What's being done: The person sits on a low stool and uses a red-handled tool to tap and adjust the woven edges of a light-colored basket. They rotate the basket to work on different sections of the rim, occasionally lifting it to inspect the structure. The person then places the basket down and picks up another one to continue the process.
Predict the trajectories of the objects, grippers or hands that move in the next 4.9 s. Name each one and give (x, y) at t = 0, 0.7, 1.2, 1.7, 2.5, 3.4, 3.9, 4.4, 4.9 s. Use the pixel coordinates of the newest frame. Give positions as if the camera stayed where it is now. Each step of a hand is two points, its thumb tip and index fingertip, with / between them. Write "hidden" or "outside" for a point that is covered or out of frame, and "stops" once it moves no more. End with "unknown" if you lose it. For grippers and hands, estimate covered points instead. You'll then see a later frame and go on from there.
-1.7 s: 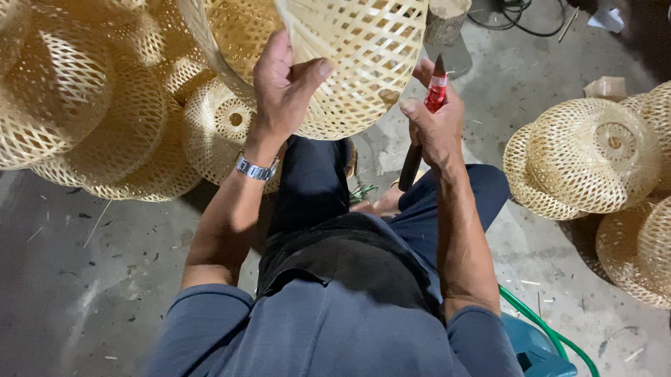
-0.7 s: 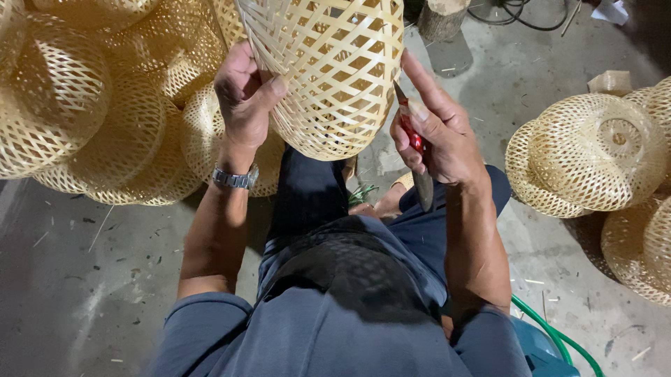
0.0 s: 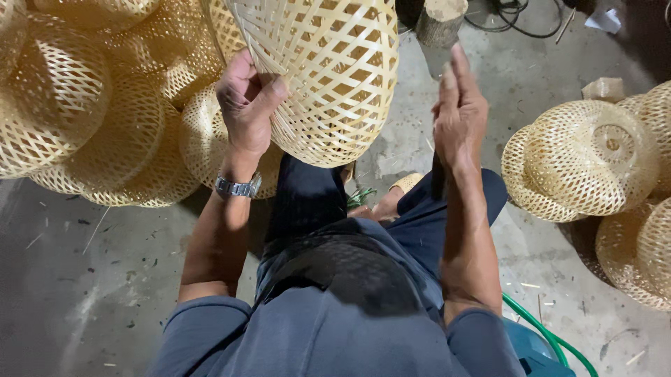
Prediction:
large woven bamboo basket: (309, 61) (310, 64) (294, 74) (296, 77) (299, 55) (324, 56) (331, 34) (319, 84) (315, 88)
knife with red-wrapped grip: (438, 157) (408, 129) (397, 115) (389, 115) (414, 175) (405, 161) (425, 141) (426, 142) (422, 150)
left hand: (282, 83)/(274, 53) (296, 112)/(295, 84) (270, 54)/(266, 58) (275, 52)/(278, 47) (261, 3)/(270, 4) (316, 7)/outside (350, 45)/(343, 10) (352, 122)/(352, 107) (285, 54)/(301, 81)
right hand: (442, 73)/(456, 47) (360, 124)/(381, 66) (392, 118)/(402, 76) (378, 122)/(383, 84) (428, 114)/(430, 95) (408, 125)/(396, 115) (409, 129)/(424, 87) (413, 135)/(410, 114) (409, 148)/(408, 114)

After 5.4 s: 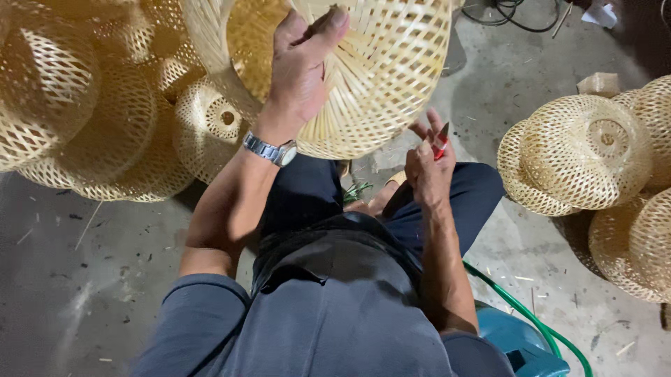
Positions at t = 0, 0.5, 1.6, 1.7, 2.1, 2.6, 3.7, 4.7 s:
large woven bamboo basket: (320, 50) (319, 39) (347, 35) (348, 35) (342, 11) (401, 32) (357, 44) (350, 49)
knife with red-wrapped grip: (435, 153) (407, 153) (389, 170) (387, 169) (379, 173) (385, 187) (458, 120) (479, 125)
left hand: (336, 19)/(338, 14) (320, 12)/outside (353, 87)/(344, 50) (343, 41)/(339, 36) (356, 50)/(346, 14) (338, 105)/(327, 42) (223, 80)/(247, 45) (220, 92)/(235, 59)
right hand: (423, 144)/(432, 113) (377, 138)/(412, 94) (412, 125)/(383, 131) (409, 129)/(383, 136) (395, 135)/(362, 142) (410, 115)/(392, 111) (443, 99)/(472, 69) (474, 95)/(469, 90)

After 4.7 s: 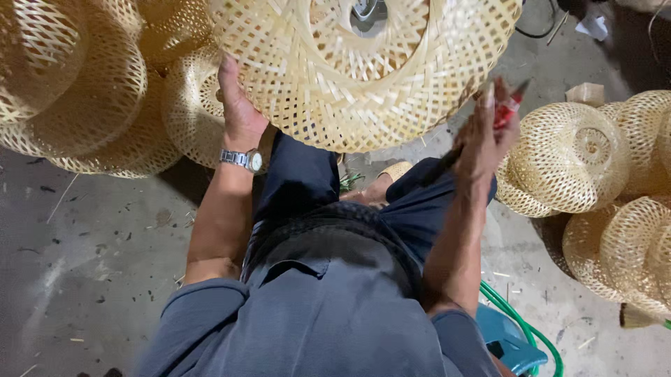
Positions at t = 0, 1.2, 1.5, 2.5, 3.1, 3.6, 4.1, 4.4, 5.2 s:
large woven bamboo basket: (365, 37) (376, 24) (329, 34) (242, 74) (223, 88) (219, 83) (217, 90) (221, 85) (254, 53)
knife with red-wrapped grip: (488, 126) (437, 117) (486, 132) (421, 160) (417, 172) (420, 170) (419, 173) stops
left hand: (227, 67)/(243, 35) (252, 87)/(260, 58) (182, 85)/(208, 60) (168, 131)/(165, 109) (165, 145)/(151, 125) (141, 149)/(140, 130) (113, 154)/(116, 140) (117, 151)/(122, 138) (120, 126)/(99, 96)
right hand: (486, 96)/(480, 91) (401, 102)/(436, 60) (476, 101)/(482, 82) (415, 134)/(406, 133) (414, 148)/(404, 150) stops

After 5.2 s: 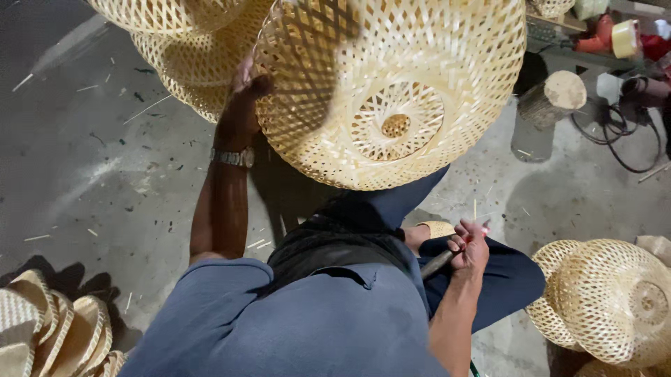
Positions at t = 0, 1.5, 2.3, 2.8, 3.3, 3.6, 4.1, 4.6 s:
large woven bamboo basket: (390, 73) (415, 97) (389, 88) (393, 95) (389, 102) (390, 104) (385, 96) (390, 83)
knife with red-wrapped grip: (463, 245) (482, 161) (471, 238) (463, 223) (467, 209) (472, 205) (485, 196) (466, 212)
left hand: (262, 78)/(252, 48) (294, 92)/(295, 32) (260, 61)/(262, 42) (258, 48)/(277, 45) (260, 55)/(265, 41) (264, 57)/(270, 50) (253, 63)/(260, 55) (273, 64)/(278, 59)
right hand: (479, 219)/(465, 218) (461, 136)/(486, 103) (489, 188)/(482, 189) (493, 195)/(464, 197) (504, 177)/(479, 189) (504, 168)/(484, 180) (498, 172)/(482, 170) (500, 182)/(477, 167)

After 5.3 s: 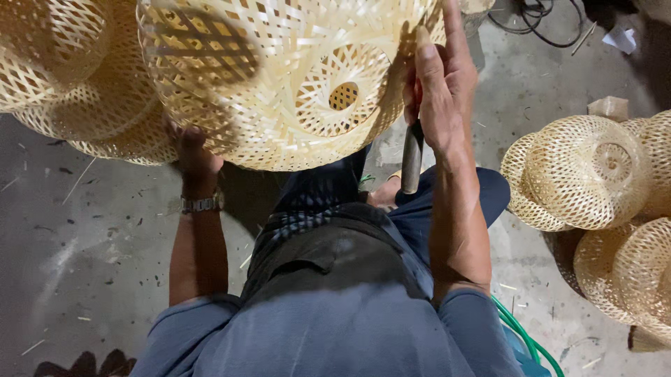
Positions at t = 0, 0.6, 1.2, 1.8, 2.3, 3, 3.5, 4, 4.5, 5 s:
large woven bamboo basket: (299, 63) (323, 61) (291, 56) (275, 62) (277, 61) (297, 57) (302, 59) (304, 64) stops
knife with red-wrapped grip: (415, 117) (436, 107) (434, 156) (310, 132) (292, 117) (317, 108) (332, 105) (322, 112) (335, 116) (376, 135)
left hand: (188, 120)/(179, 102) (231, 129)/(204, 93) (201, 99)/(188, 79) (230, 103)/(183, 93) (236, 103)/(193, 79) (241, 96)/(198, 81) (237, 98)/(201, 73) (248, 98)/(197, 82) (247, 99)/(207, 73) (244, 101)/(204, 70)
right hand: (426, 45)/outside (466, 19)/outside (453, 116)/(444, 129) (303, 134)/(311, 84) (285, 121)/(276, 76) (303, 118)/(281, 87) (319, 109)/(326, 56) (301, 115)/(311, 53) (302, 113)/(291, 77) (380, 76)/(385, 47)

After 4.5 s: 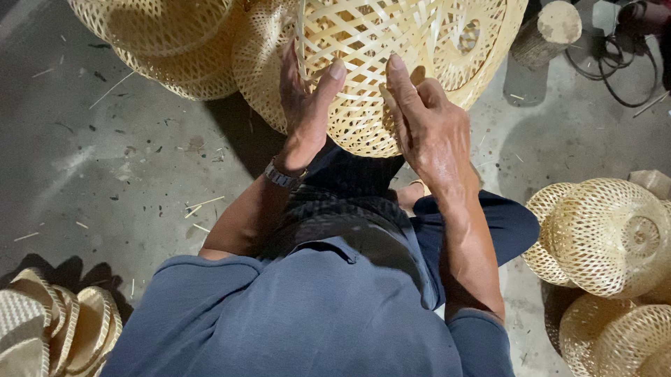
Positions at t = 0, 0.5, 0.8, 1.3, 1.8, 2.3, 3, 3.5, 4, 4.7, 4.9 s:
large woven bamboo basket: (409, 54) (409, 53) (401, 51) (406, 46) (408, 45) (409, 49) (416, 49) (414, 49) (421, 48) (426, 49) (427, 48)
knife with red-wrapped grip: (421, 113) (447, 146) (488, 153) (399, 126) (399, 129) (405, 141) (416, 146) (410, 129) (530, 163) (415, 126) (414, 126)
left hand: (338, 69)/(302, 29) (335, 70)/(302, 26) (329, 68)/(295, 28) (351, 73)/(308, 29) (355, 73)/(306, 29) (355, 80)/(306, 31) (352, 82)/(307, 37) (362, 90)/(312, 40) (329, 75)/(298, 42) (365, 95)/(325, 39) (368, 98)/(326, 40)
right hand: (387, 100)/(395, 60) (475, 87)/(492, 59) (526, 99)/(559, 69) (392, 109)/(433, 60) (390, 106)/(424, 59) (418, 102)/(435, 69) (423, 116)/(463, 74) (408, 98)/(429, 61) (598, 142)/(590, 132) (409, 103)/(470, 53) (410, 102)/(459, 52)

